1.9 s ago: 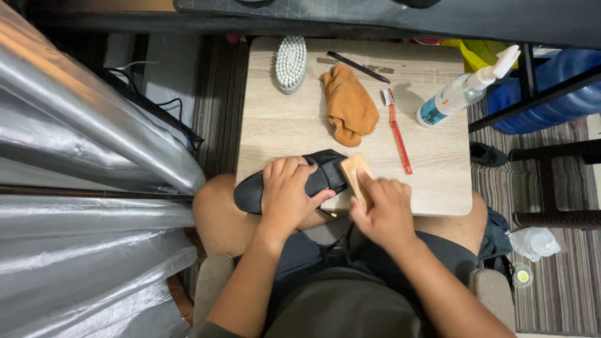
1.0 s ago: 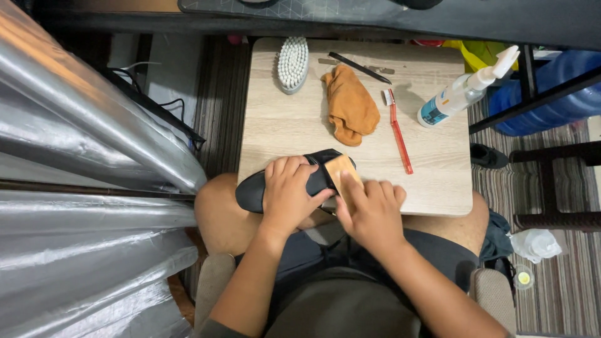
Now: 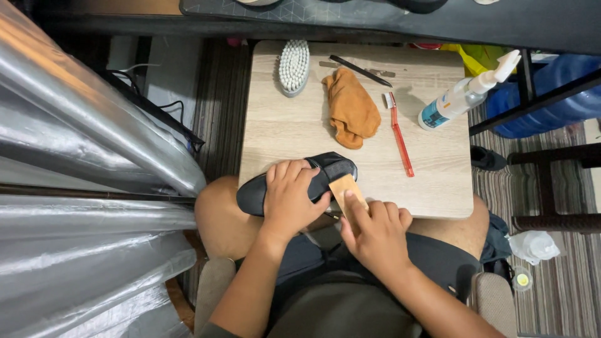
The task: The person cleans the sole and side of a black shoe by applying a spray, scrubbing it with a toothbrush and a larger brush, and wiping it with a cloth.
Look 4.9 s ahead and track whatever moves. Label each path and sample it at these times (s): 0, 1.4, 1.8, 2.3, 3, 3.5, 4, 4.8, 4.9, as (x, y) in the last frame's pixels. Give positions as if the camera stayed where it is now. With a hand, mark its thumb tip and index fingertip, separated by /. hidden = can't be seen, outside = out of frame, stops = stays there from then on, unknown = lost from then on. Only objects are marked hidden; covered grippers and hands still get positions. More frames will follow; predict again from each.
wooden scrub brush: (350, 201) (337, 171) (343, 179) (353, 195) (365, 182) (346, 158) (352, 177) (347, 164) (342, 156)
right hand: (343, 221)/(349, 197) (330, 187)/(333, 166) (335, 197)/(339, 176) (346, 211)/(351, 192) (356, 199)/(364, 175) (334, 171)/(343, 148) (342, 194)/(351, 170) (337, 181)/(345, 157) (333, 172)/(339, 148)

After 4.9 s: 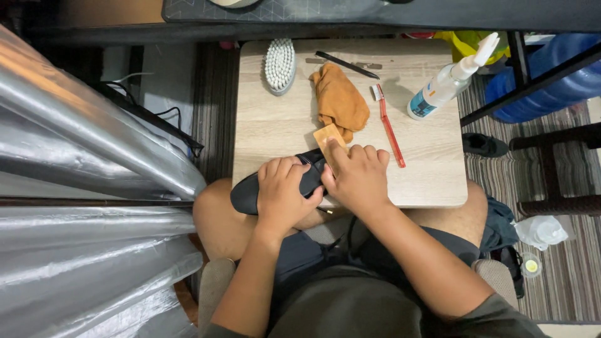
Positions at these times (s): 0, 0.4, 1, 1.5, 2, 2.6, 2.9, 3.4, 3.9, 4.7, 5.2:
wooden scrub brush: (334, 150) (345, 191) (337, 175) (352, 192) (359, 175) (363, 164) (365, 165) (348, 145) (368, 154) (386, 171) (386, 171)
orange cloth: (341, 100) (341, 100) (341, 100) (341, 100) (341, 100) (341, 100) (341, 100) (341, 100) (341, 100) (331, 100) (322, 174)
right hand: (326, 167)/(330, 143) (341, 211)/(345, 188) (332, 194)/(336, 170) (347, 213)/(353, 188) (353, 193)/(358, 169) (358, 185)/(364, 156) (359, 189)/(369, 158) (342, 162)/(345, 137) (375, 163)/(379, 152) (327, 133)/(331, 98) (327, 198)/(312, 171)

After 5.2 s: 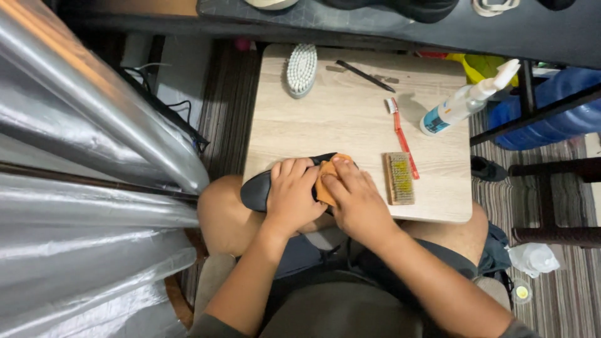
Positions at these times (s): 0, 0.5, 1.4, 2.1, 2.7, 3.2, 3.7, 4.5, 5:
orange cloth: (333, 178) (341, 179) (343, 185) (345, 199) (348, 188) (334, 174) (330, 161) (327, 157) (340, 124)
left hand: (328, 197)/(320, 172) (329, 195)/(319, 166) (331, 204)/(320, 166) (331, 195)/(322, 161) (330, 202)/(320, 164) (325, 201)/(316, 154) (333, 208)/(308, 143) stops
right hand: (336, 202)/(324, 175) (345, 213)/(337, 177) (344, 215)/(339, 181) (345, 221)/(342, 193) (344, 218)/(337, 189) (326, 193)/(324, 167) (324, 161)/(335, 148) (321, 156)/(337, 148) (337, 116)/(350, 121)

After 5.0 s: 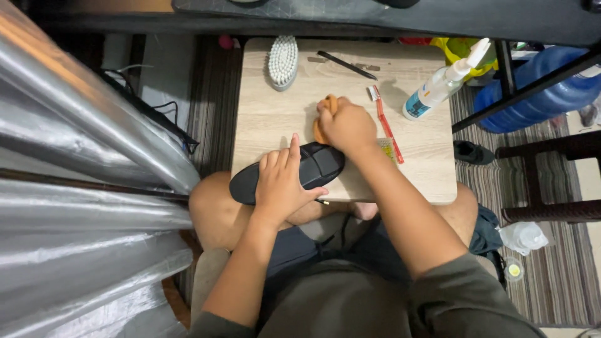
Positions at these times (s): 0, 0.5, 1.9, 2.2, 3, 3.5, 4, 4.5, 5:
black strap shoe: (286, 174) (287, 180) (306, 213) (307, 219) (289, 237) (295, 243) (291, 235) (274, 188) (284, 188)
wooden scrub brush: (385, 158) (385, 158) (385, 158) (386, 161) (387, 168) (327, 76) (323, 84) stops
orange cloth: (326, 117) (321, 163) (329, 190) (371, 158) (341, 182) stops
thin black stick: (347, 66) (347, 66) (347, 66) (347, 66) (347, 66) (347, 66) (347, 66) (364, 73) (398, 79)
left hand: (323, 197)/(294, 135) (317, 196)/(297, 138) (330, 216)/(325, 200) (299, 213)/(323, 200) (258, 203)/(320, 220) (269, 218)/(327, 225) (250, 188)/(265, 192) (271, 145)/(273, 151) (292, 131)/(292, 121)
right hand: (322, 109)/(336, 114) (325, 181)/(319, 154) (337, 213)/(324, 201) (377, 169)/(377, 132) (378, 189)/(403, 164) (322, 96)/(338, 83) (321, 95)/(340, 85) (366, 82)/(364, 76) (387, 93)/(388, 87)

